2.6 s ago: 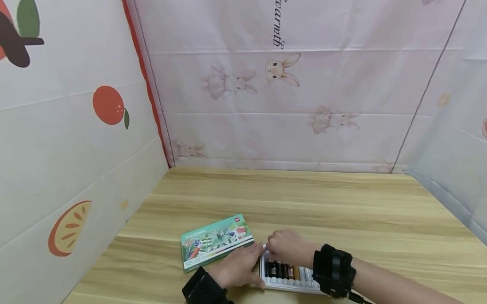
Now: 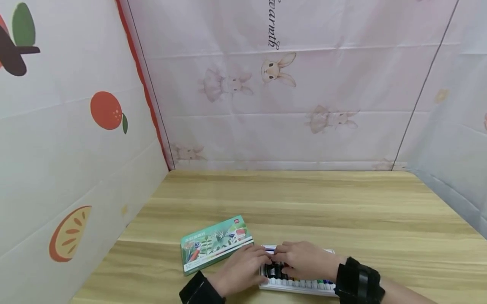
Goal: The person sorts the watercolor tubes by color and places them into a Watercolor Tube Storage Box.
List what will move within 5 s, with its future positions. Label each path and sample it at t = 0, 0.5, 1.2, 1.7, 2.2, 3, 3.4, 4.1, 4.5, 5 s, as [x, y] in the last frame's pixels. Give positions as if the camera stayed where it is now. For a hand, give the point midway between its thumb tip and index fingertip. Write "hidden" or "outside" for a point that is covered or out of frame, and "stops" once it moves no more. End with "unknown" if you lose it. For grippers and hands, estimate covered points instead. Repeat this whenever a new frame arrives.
green illustrated watercolor box sleeve: [217, 244] [217, 244] [217, 244] [217, 244] [219, 244] [258, 249] [262, 247] [270, 247] [274, 247] [270, 246]
white tray of watercolor tubes: [300, 271] [300, 271] [299, 269] [300, 271] [311, 271] [332, 252] [329, 250] [318, 250] [314, 248] [322, 249]
left hand: [266, 272] [268, 272] [267, 267] [248, 254] [200, 252] [234, 249] [239, 247] [246, 246] [249, 246] [237, 244]
right hand: [272, 263] [281, 269] [307, 268] [308, 271] [321, 271] [343, 252] [341, 250] [331, 248] [328, 247] [342, 248]

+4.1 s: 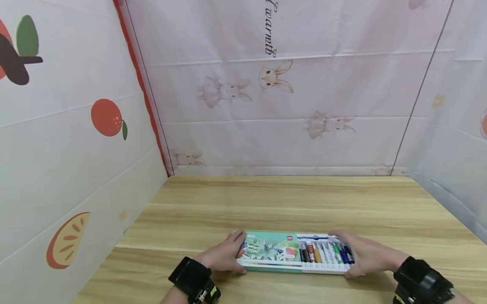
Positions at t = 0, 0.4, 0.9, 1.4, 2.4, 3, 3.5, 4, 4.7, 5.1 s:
right hand: [331, 252] [328, 251] [343, 252] [337, 254] [310, 258] [322, 263] [316, 262] [314, 262] [314, 258] [311, 262]

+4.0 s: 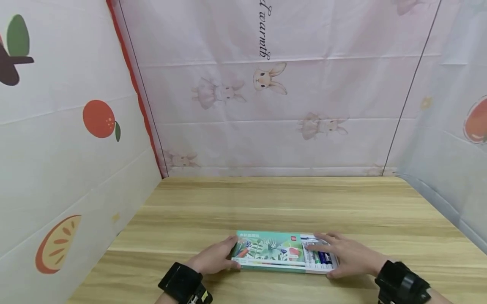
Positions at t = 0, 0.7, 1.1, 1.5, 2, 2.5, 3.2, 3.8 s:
green illustrated watercolor box sleeve: [269, 251] [271, 254] [271, 253] [272, 251] [271, 253] [271, 253] [274, 250] [279, 249]
right hand: [310, 261] [310, 257] [308, 261] [305, 254] [304, 259] [306, 257] [313, 259] [306, 249]

